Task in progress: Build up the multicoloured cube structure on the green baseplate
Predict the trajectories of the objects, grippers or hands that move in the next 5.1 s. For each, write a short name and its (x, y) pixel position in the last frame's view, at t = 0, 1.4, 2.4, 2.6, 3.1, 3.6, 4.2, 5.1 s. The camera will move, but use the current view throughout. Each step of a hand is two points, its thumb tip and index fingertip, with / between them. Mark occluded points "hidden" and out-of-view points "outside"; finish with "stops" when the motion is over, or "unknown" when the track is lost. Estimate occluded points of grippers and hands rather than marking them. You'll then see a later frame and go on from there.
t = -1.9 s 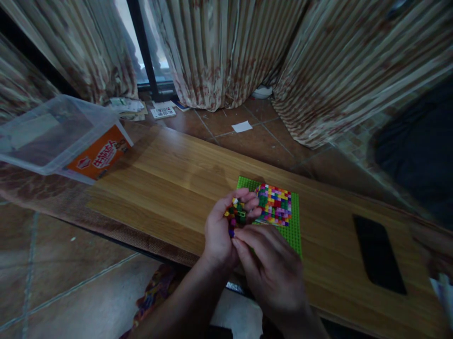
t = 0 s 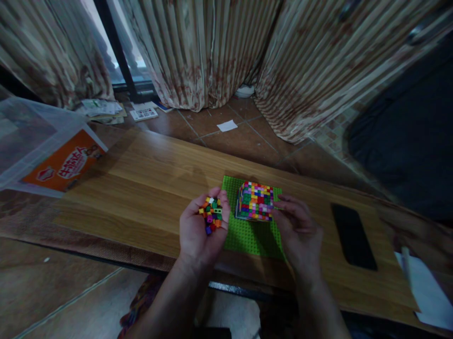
handful of small multicoloured cubes: (212, 214) (221, 216) (216, 214) (216, 214) (220, 215) (228, 217) (213, 212) (215, 213)
small orange cube: (217, 223) (231, 227) (262, 208) (261, 207) hidden hidden hidden hidden
small light green cube: hidden (230, 213) (225, 212) (225, 212) (229, 213) (236, 216) (266, 202) hidden
left hand: (209, 197)/(214, 190) (218, 195)/(229, 189) (213, 194)/(223, 189) (214, 193)/(223, 188) (216, 193)/(228, 188) (225, 197)/(239, 188) (210, 193)/(218, 187) (212, 193)/(219, 187)
right hand: (273, 210)/(272, 207) (238, 235)/(234, 227) (265, 208)/(264, 209) (265, 208)/(265, 209) (263, 207)/(267, 208) (241, 223)/(238, 213) (267, 206)/(266, 204) (260, 201)/(266, 192)

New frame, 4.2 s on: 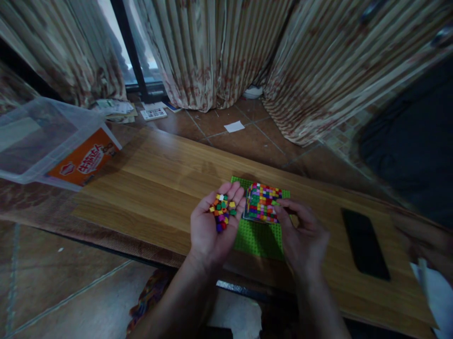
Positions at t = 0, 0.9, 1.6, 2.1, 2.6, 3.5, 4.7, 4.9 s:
handful of small multicoloured cubes: (222, 211) (224, 212) (227, 214) (230, 214) (224, 213) (225, 212) (235, 217) (235, 219)
small dark green cube: (232, 213) (234, 213) (238, 215) (240, 218) (276, 210) (265, 209) hidden hidden
left hand: (220, 193)/(228, 186) (221, 192)/(229, 186) (223, 193)/(235, 188) (227, 194)/(239, 186) (222, 192)/(232, 186) (224, 193)/(233, 187) (233, 197)/(248, 188) (235, 198)/(251, 188)
right hand: (276, 208)/(275, 205) (269, 202)/(275, 193) (274, 202)/(277, 196) (243, 223)/(239, 218) (279, 212)/(277, 211) (269, 214)/(264, 212) (255, 214)/(252, 202) (251, 212)/(249, 202)

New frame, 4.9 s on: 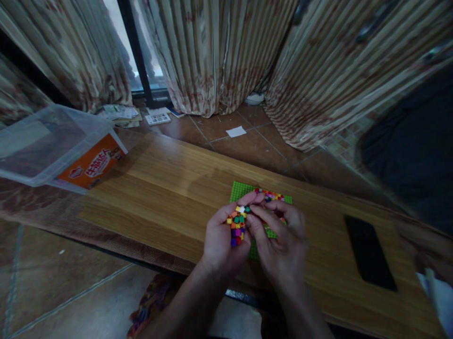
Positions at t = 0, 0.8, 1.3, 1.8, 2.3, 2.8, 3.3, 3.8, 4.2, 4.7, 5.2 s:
handful of small multicoloured cubes: (238, 224) (240, 226) (240, 225) (221, 219) (224, 222) (222, 220) (230, 219) (234, 221) (228, 223) stops
small teal green cube: (247, 210) (250, 212) (256, 211) (269, 214) (265, 214) (265, 214) hidden hidden hidden hidden hidden
left hand: (237, 203)/(253, 194) (240, 205)/(254, 196) (238, 204)/(251, 197) (218, 202)/(224, 204) (224, 204)/(230, 204) (219, 204)/(227, 201) (226, 199)/(237, 189) (230, 201)/(243, 193) (227, 206)/(236, 202) (231, 207)/(240, 205) (228, 204)/(238, 202)
right hand: (254, 217)/(252, 207) (254, 217)/(251, 208) (261, 215)/(258, 210) (273, 217)/(271, 216) (269, 215)/(266, 215) (270, 215)/(266, 217) (255, 229)/(251, 223) (245, 228)/(239, 222) (280, 213)/(278, 208) (265, 212)/(262, 210) (265, 210)/(263, 211)

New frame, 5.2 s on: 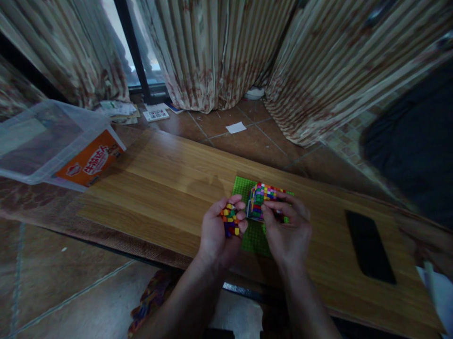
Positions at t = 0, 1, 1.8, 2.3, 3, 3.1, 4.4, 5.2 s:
handful of small multicoloured cubes: (230, 219) (233, 215) (224, 213) stops
small yellow cube: hidden (242, 227) (269, 206) (264, 206) hidden hidden hidden hidden
left hand: (229, 201)/(239, 199) (222, 193)/(241, 183) (220, 196)/(228, 188) (219, 195)/(228, 189) (220, 194)/(233, 187) (221, 194)/(234, 186) (220, 195)/(232, 189) (220, 194)/(231, 189)
right hand: (267, 206)/(265, 207) (252, 233)/(251, 224) (272, 208)/(272, 208) (267, 206)/(267, 208) (276, 214)/(276, 212) (267, 218)/(266, 215) (278, 209)/(275, 202) (264, 206)/(263, 205)

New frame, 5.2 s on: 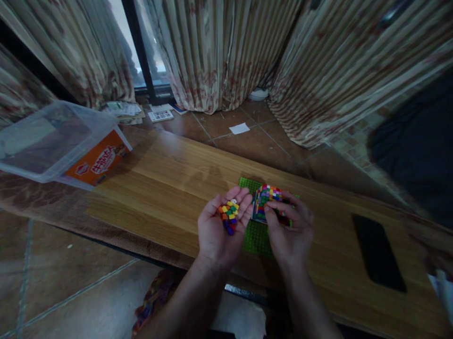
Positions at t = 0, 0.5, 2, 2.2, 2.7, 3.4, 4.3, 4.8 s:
handful of small multicoloured cubes: (230, 215) (231, 215) (239, 219) (231, 219) (253, 223) (253, 223) (238, 219) (240, 220)
small green cube: hidden hidden (258, 213) (273, 203) (262, 204) hidden hidden hidden
small white cube: (234, 202) (235, 200) (244, 206) hidden hidden hidden (242, 206) (247, 209)
left hand: (225, 195)/(237, 190) (225, 195)/(238, 189) (235, 200)/(250, 194) (233, 202)/(241, 200) (255, 206)/(262, 207) (256, 205)/(261, 205) (241, 203)/(248, 195) (243, 203)/(252, 194)
right hand: (270, 208)/(268, 207) (269, 209)/(266, 208) (260, 216)/(259, 211) (273, 208)/(275, 205) (265, 205)/(262, 205) (267, 200)/(272, 194) (261, 214)/(258, 205) (254, 213)/(249, 206)

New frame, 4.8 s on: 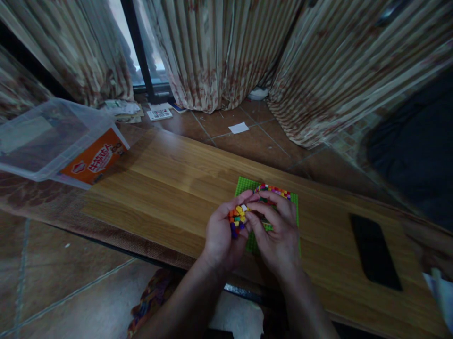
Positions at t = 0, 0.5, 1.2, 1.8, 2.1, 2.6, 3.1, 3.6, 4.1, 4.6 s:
handful of small multicoloured cubes: (238, 219) (235, 218) (247, 224) (248, 224) (248, 225) (248, 225) (248, 224) (233, 217) stops
small white cube: (244, 208) (276, 202) hidden hidden (264, 207) hidden hidden hidden hidden hidden
small yellow cube: hidden hidden hidden hidden hidden hidden hidden (240, 207) (246, 212) (267, 205)
left hand: (240, 202)/(250, 193) (236, 204)/(244, 197) (254, 210)/(261, 208) (256, 210)/(264, 209) (256, 210)/(264, 208) (256, 208)/(263, 208) (256, 209)/(263, 209) (235, 200)/(243, 194) (236, 200)/(249, 193) (233, 202)/(243, 198)
right hand: (251, 212)/(247, 205) (275, 207)/(275, 202) (266, 210)/(263, 211) (266, 212)/(261, 211) (267, 210)/(263, 208) (269, 205)/(270, 202) (268, 207)/(264, 207) (270, 216)/(267, 208) (250, 216)/(244, 207) (269, 213)/(266, 205)

